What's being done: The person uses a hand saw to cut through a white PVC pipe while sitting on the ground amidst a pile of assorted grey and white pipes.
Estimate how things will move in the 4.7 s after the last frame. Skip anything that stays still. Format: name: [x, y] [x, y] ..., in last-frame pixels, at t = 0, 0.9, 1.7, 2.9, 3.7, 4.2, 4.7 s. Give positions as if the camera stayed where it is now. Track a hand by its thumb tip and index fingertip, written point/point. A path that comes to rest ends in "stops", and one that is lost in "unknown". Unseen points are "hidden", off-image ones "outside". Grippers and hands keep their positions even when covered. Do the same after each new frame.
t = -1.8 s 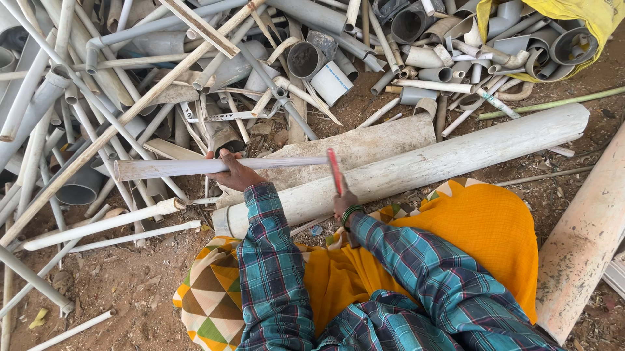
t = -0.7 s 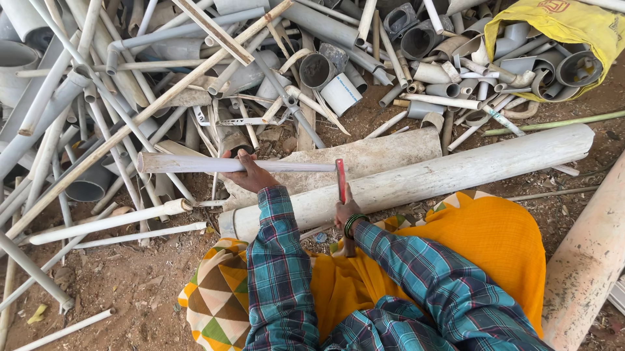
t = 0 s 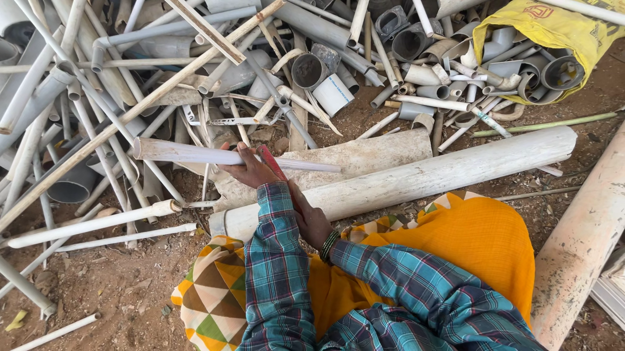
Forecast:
thin white PVC pipe: [239, 158] [248, 161] [231, 157] [236, 158] [225, 165] [223, 165] [214, 171]
red hand saw blade: [281, 178] [322, 190] [337, 184] [291, 190] [330, 194] [311, 192] [296, 195]
left hand: [239, 146]/[229, 146] [248, 147]/[235, 149] [232, 144]/[221, 146] [231, 149]/[226, 150] [224, 153]/[214, 154] [221, 153]/[210, 154] [212, 158]/[204, 161]
right hand: [296, 210]/[299, 180] [320, 204]/[330, 181] [335, 199]/[346, 178] [294, 209]/[298, 179] [326, 203]/[338, 181] [311, 207]/[319, 182] [299, 211]/[303, 185]

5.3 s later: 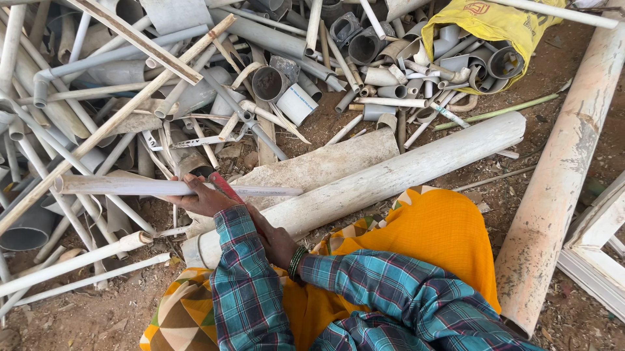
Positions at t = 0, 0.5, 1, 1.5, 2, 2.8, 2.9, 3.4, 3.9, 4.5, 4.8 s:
thin white PVC pipe: [182, 188] [189, 190] [185, 193] [202, 200] [210, 209] [212, 216] [209, 216] [207, 217] [208, 219] [201, 225] [209, 225]
red hand saw blade: [236, 202] [249, 210] [251, 212] [256, 217] [265, 213] [302, 196] [275, 203] [287, 196] [300, 193] [321, 197] [289, 205]
left hand: [185, 179]/[170, 183] [189, 180]/[173, 184] [184, 180]/[175, 184] [210, 190]/[202, 192] [223, 192]/[217, 191] [223, 194]/[217, 190] [226, 192]/[220, 186] [224, 192]/[219, 188] [228, 194]/[222, 189] [218, 200]/[213, 197] [228, 198]/[223, 195]
right hand: [259, 234]/[257, 203] [265, 231]/[264, 201] [266, 233]/[264, 202] [272, 240]/[268, 204] [278, 237]/[274, 205] [310, 213]/[308, 183] [295, 218]/[284, 190] [300, 213]/[292, 184] [308, 208]/[304, 181] [319, 213]/[323, 187] [303, 220]/[294, 195]

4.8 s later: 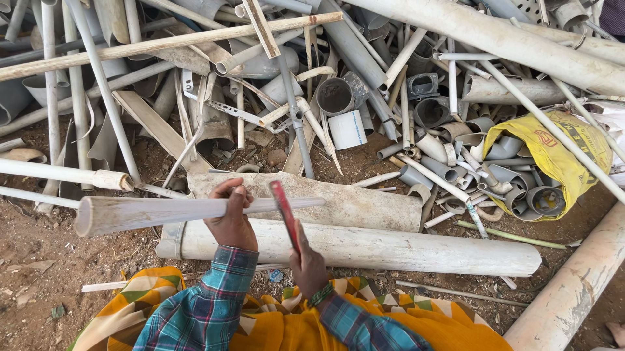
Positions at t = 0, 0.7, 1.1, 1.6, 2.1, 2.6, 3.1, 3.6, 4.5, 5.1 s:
thin white PVC pipe: [203, 209] [193, 213] [201, 209] [194, 208] [202, 213] [198, 209] [206, 208] [204, 203] [203, 207] [179, 203]
red hand saw blade: [290, 224] [308, 228] [322, 230] [315, 229] [310, 229] [293, 218] [286, 215] [279, 216] [282, 216] [311, 215]
left hand: [240, 189]/[235, 182] [247, 191]/[242, 185] [257, 194]/[254, 187] [248, 189]/[245, 184] [259, 192]/[252, 180] [251, 188]/[241, 173] [263, 190]/[255, 175] [263, 189]/[254, 173] [267, 186]/[254, 170] [247, 183]/[238, 170]
right hand: [294, 246]/[304, 218] [303, 241]/[319, 213] [312, 237]/[329, 215] [307, 238]/[325, 215] [302, 238]/[319, 217] [291, 244]/[305, 212] [289, 244]/[304, 210] [282, 248]/[299, 209] [287, 248]/[302, 213] [306, 235]/[321, 204]

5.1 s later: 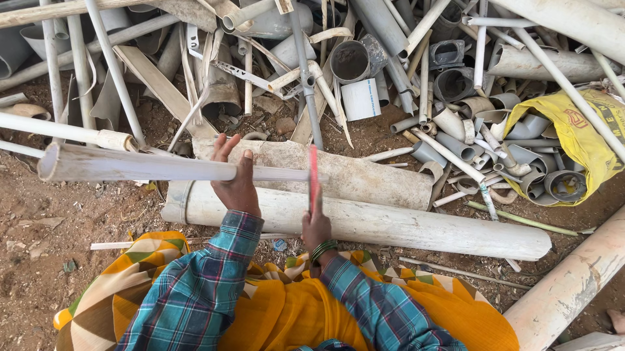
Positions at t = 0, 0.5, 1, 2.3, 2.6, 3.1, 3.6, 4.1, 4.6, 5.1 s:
thin white PVC pipe: [181, 169] [179, 159] [212, 148] [223, 149] [235, 153] [228, 152] [216, 145] [202, 150] [191, 160] [179, 151]
red hand saw blade: [314, 190] [319, 204] [321, 207] [323, 204] [299, 180] [303, 185] [310, 188] [312, 192] [310, 208] [311, 208]
left hand: [252, 153]/[242, 139] [252, 158]/[238, 126] [276, 165]/[273, 118] [280, 161]/[276, 118] [290, 165]/[287, 124] [285, 165]/[280, 124] [278, 159]/[271, 121] [264, 148]/[245, 127] [259, 143]/[259, 136] [249, 138]/[245, 125]
right hand: [308, 210]/[325, 180] [309, 213]/[327, 186] [311, 214]/[331, 192] [313, 211]/[334, 184] [295, 216]/[313, 179] [297, 213]/[318, 182] [303, 204]/[322, 177] [304, 214]/[323, 184] [299, 216]/[318, 191] [298, 212]/[319, 192]

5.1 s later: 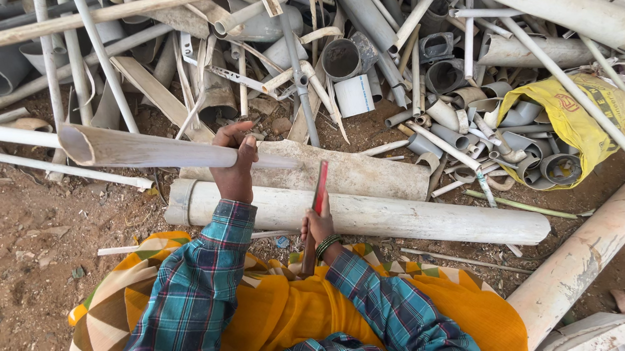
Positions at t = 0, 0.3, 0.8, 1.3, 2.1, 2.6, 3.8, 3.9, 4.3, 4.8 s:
thin white PVC pipe: [186, 154] [184, 160] [196, 166] [161, 171] [186, 170] [205, 171] [166, 163] [144, 171] [152, 158] [192, 167]
red hand saw blade: [317, 204] [280, 179] [284, 179] [279, 185] [279, 185] [269, 179] [252, 179] [230, 181] [240, 183] [269, 182]
left hand: [252, 137]/[247, 125] [261, 145]/[258, 133] [264, 153]/[261, 138] [225, 148]/[202, 124] [252, 148]/[216, 115] [275, 173]/[247, 114] [206, 142]/[181, 123] [187, 146]/[158, 126] [203, 139]/[175, 119] [231, 145]/[223, 131]
right hand: [304, 209]/[324, 188] [284, 212]/[291, 177] [287, 205]/[298, 173] [276, 201]/[287, 169] [280, 214]/[285, 171] [280, 212]/[286, 174] [264, 209]/[273, 172] [245, 216]/[253, 176] [248, 220]/[256, 177] [270, 212]/[281, 178]

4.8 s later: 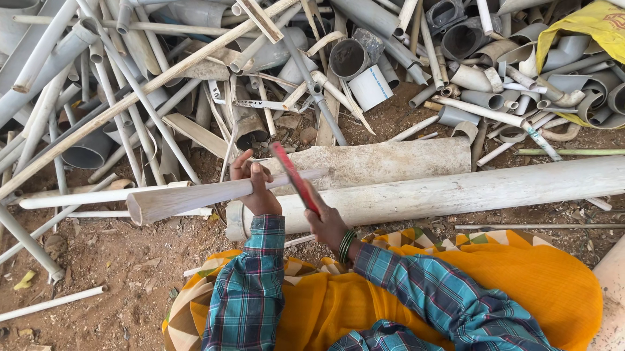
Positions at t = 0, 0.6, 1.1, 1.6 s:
thin white PVC pipe: [229, 190] [239, 183] [254, 176] [327, 122]
red hand saw blade: [302, 189] [329, 173] [330, 147] [347, 133]
left hand: [256, 165]/[247, 155] [278, 161]/[275, 154] [302, 166]/[283, 147] [363, 330]/[377, 289]
right hand: [309, 216]/[312, 183] [328, 197]/[333, 160] [329, 188]/[342, 144] [341, 171]/[358, 131]

